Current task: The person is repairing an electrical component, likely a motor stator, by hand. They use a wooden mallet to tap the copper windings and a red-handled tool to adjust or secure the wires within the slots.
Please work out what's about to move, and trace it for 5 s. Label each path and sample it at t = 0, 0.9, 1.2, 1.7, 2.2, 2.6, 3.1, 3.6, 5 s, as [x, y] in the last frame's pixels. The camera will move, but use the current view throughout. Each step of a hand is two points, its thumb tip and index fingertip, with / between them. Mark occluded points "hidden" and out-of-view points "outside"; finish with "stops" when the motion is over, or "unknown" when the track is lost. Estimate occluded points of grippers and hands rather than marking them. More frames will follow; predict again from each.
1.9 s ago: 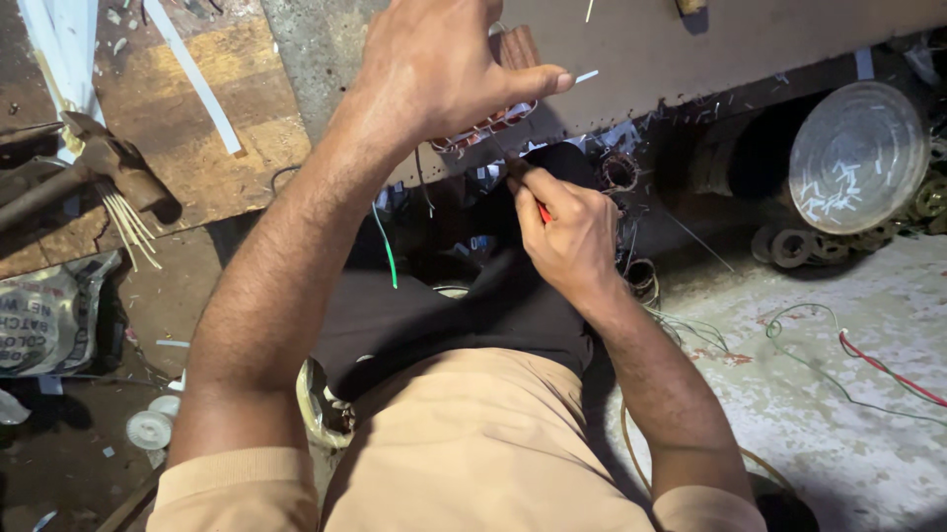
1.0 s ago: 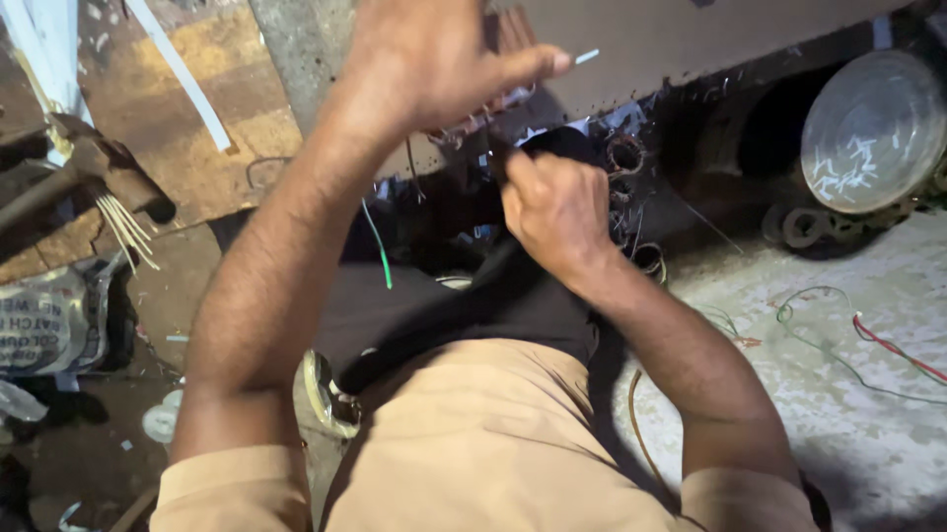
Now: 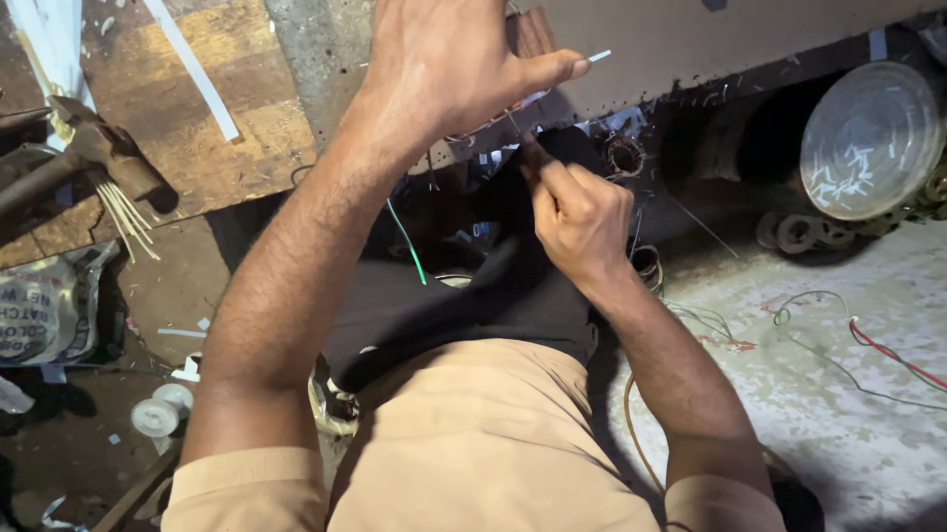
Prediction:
red-handled tool: [533, 166] hidden hidden [494, 162] [546, 200] [540, 195] [542, 196] [514, 190] [519, 194]
left hand: [575, 68]/[509, 12] [577, 61]/[515, 28] [544, 65]/[506, 8] [543, 31]/[497, 4] [530, 64]/[502, 3] [530, 63]/[506, 32] [533, 77]/[514, 25] [537, 74]/[520, 31] [546, 59]/[535, 41]
right hand: [545, 171]/[539, 168] [521, 152]/[519, 143] [520, 158]/[518, 150] [500, 170]/[487, 132] [526, 180]/[518, 148] [522, 178]/[516, 142] [522, 176]/[515, 142] [524, 189]/[504, 142] [515, 185]/[515, 177]

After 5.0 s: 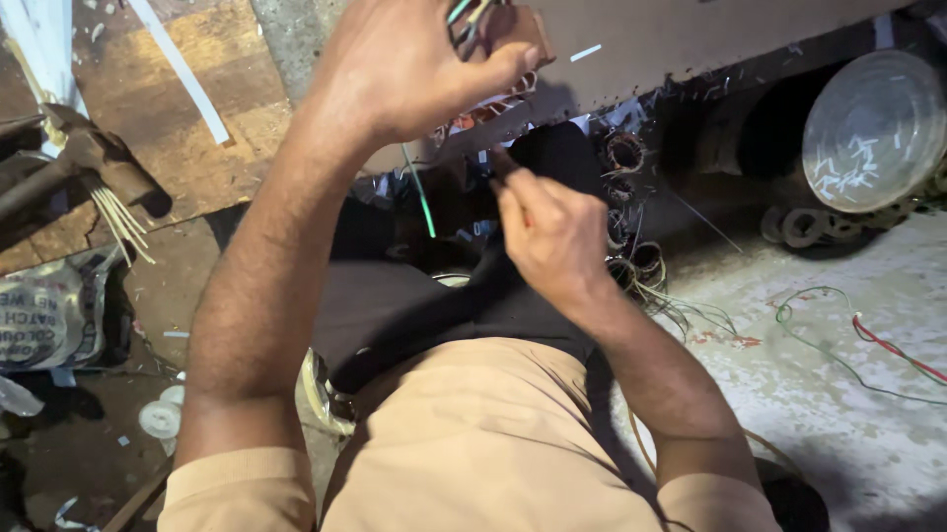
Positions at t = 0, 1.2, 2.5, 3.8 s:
motor stator with copper windings: [485, 62] [494, 65] [489, 66] [475, 85]
red-handled tool: [512, 195] [507, 177] [552, 192] [509, 220]
left hand: [530, 59]/[520, 41] [533, 69]/[511, 33] [536, 66]/[502, 25] [552, 97]/outside
right hand: [507, 186]/[507, 178] [520, 181]/[517, 170] [533, 175]/[527, 153] [483, 200]/[475, 168]

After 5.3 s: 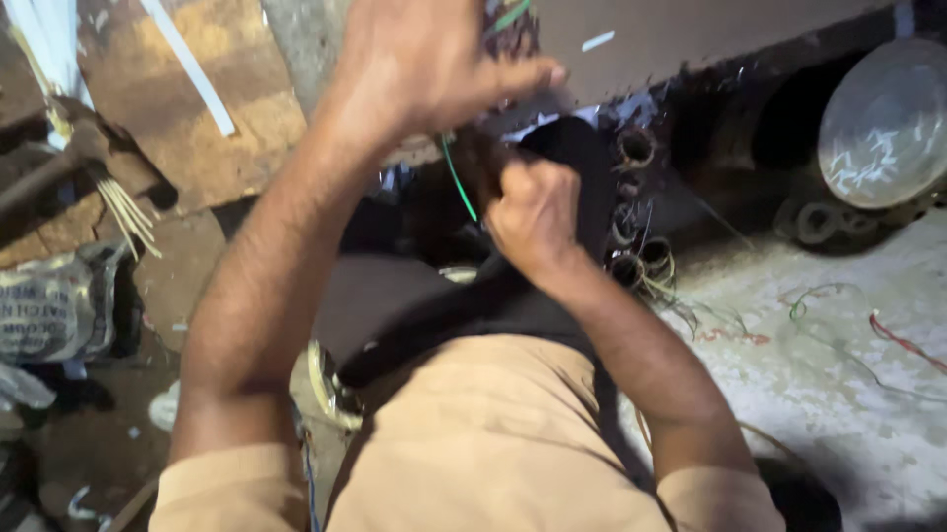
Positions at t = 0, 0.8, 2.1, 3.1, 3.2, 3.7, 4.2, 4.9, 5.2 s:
red-handled tool: [491, 189] [492, 188] [536, 187] [531, 177] [518, 175] hidden hidden [537, 174] [518, 166]
left hand: [553, 72]/[493, 9] [544, 60]/[488, 8] [543, 56]/[495, 19] [546, 67]/[494, 23] [548, 69]/[496, 26] [553, 50]/[511, 26] [545, 43]/[501, 31] [548, 53]/[501, 20] [552, 57]/[504, 16]
right hand: [501, 178]/[494, 157] [498, 183]/[494, 169] [518, 169]/[512, 134] [534, 172]/[509, 136] [528, 174]/[501, 130] [512, 161]/[490, 119] [509, 170]/[511, 164] [531, 159]/[527, 158] [532, 172]/[518, 150]

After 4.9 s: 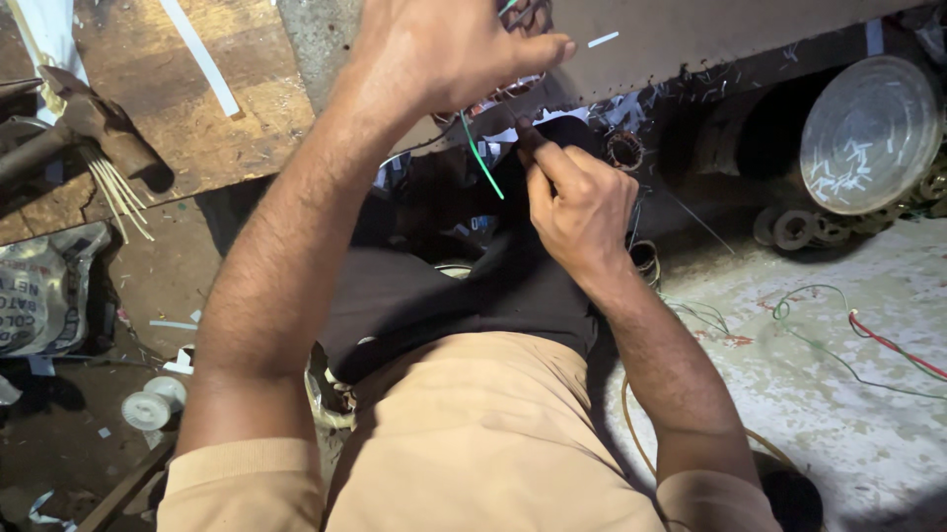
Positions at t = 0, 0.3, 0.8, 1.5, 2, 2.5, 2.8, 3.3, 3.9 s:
motor stator with copper windings: [491, 50] [492, 47] [494, 44] [471, 71] [481, 68] [484, 64] [489, 61] [481, 49] [480, 56]
red-handled tool: [542, 171] [522, 163] [599, 169] [781, 181] [515, 209] [523, 202] [502, 194] [482, 166] [526, 208]
left hand: [557, 52]/[510, 19] [561, 55]/[514, 15] [566, 44]/[513, 7] [531, 42]/outside [533, 86]/outside [522, 74]/[455, 35] [527, 69]/[458, 27] [518, 56]/outside [526, 63]/[475, 4]
right hand: [536, 156]/[533, 155] [536, 169]/[523, 147] [519, 151]/[516, 134] [765, 174]/[820, 122] [494, 203]/[493, 174] [507, 187]/[495, 156] [503, 188]/[490, 155] [495, 182]/[499, 177] [504, 188]/[501, 174]

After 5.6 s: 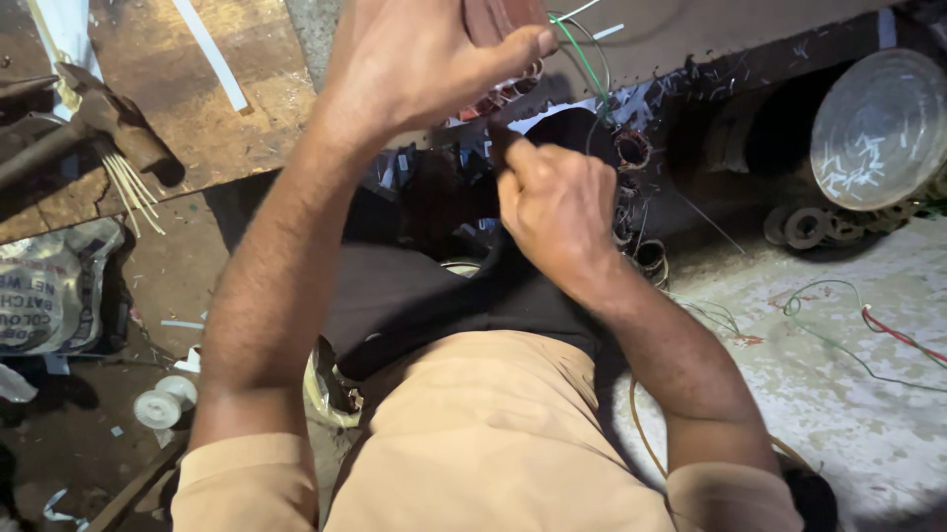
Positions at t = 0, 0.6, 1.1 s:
red-handled tool: [506, 168] [490, 167] [549, 207]
left hand: [537, 49]/[500, 9] [542, 45]/[507, 18] [558, 49]/[500, 3]

